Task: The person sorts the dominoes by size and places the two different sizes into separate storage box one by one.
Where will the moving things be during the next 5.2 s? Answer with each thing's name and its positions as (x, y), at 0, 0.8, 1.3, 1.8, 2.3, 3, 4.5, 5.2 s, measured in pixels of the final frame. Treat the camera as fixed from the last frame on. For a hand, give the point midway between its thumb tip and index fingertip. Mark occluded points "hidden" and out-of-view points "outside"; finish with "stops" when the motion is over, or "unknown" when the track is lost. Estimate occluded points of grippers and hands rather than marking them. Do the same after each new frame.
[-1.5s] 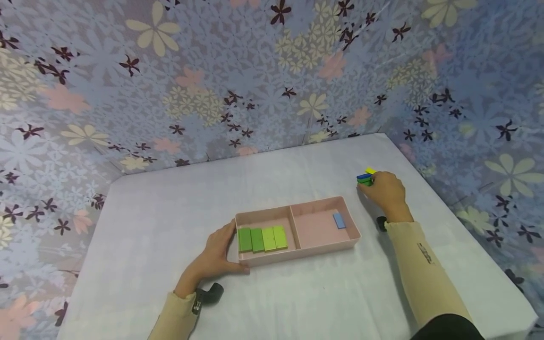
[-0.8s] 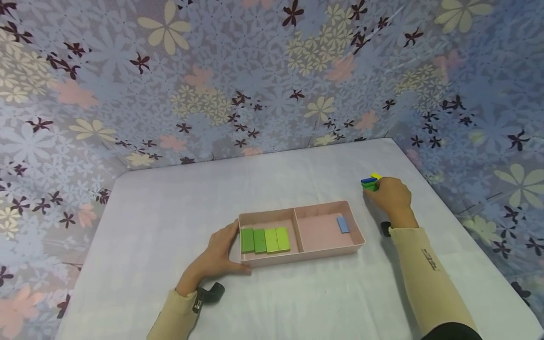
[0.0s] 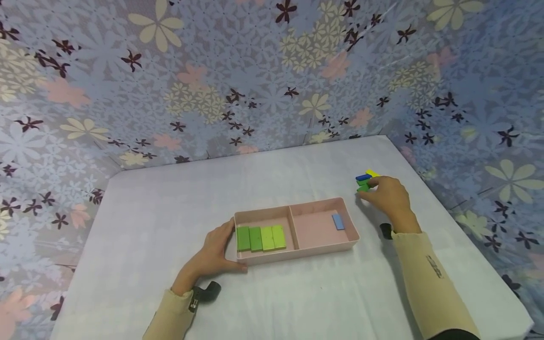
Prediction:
green domino: (363, 189) (356, 191) (354, 191) (351, 192) (349, 194) (343, 203) (331, 223) (331, 222)
right hand: (369, 189) (362, 192) (361, 191) (356, 194) (354, 196) (348, 204) (336, 222) (336, 223)

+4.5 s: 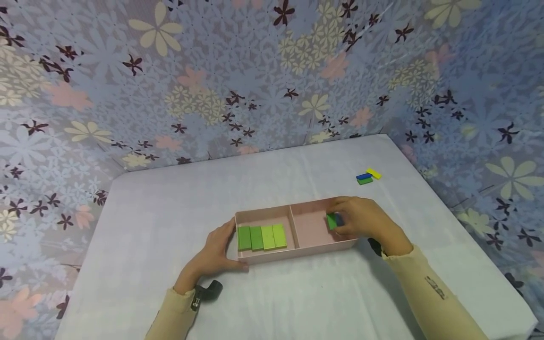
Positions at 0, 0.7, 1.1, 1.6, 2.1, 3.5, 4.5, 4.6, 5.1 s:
right hand: (336, 221) (336, 222) (336, 224) (338, 224) (340, 224) (344, 207) (359, 189) (360, 189) (366, 187)

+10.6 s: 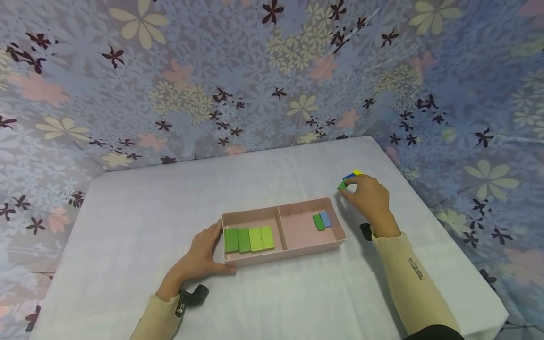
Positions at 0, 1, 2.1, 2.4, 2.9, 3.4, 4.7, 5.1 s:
green domino: (343, 186) (332, 188) (324, 195) (316, 205) (313, 212) (313, 220) stops
right hand: (348, 188) (339, 193) (331, 204) (325, 211) (325, 220) (326, 228) stops

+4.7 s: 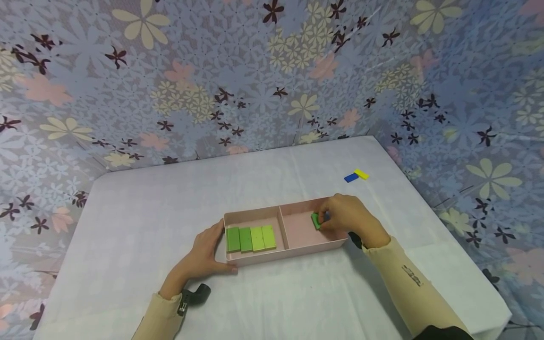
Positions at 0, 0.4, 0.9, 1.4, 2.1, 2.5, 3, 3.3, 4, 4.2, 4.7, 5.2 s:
right hand: (327, 226) (325, 227) (324, 227) (323, 226) (319, 220) (321, 222) (322, 214) (331, 199) (347, 183) (352, 179) (356, 177) (357, 176)

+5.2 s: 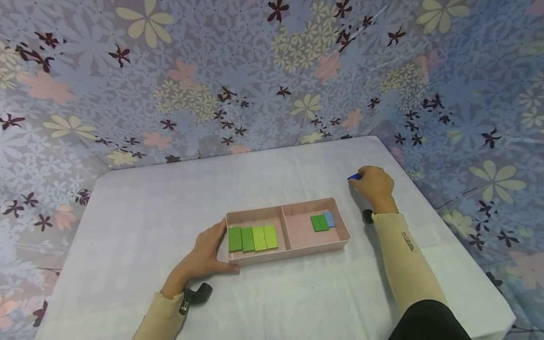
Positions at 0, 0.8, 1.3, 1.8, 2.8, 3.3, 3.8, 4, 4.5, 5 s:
dark blue domino: (354, 177) (350, 186) (341, 186) (333, 191) (309, 229) stops
right hand: (360, 176) (356, 184) (347, 184) (339, 191) (322, 233) (320, 233) (322, 232) (323, 231) (320, 224) (360, 177)

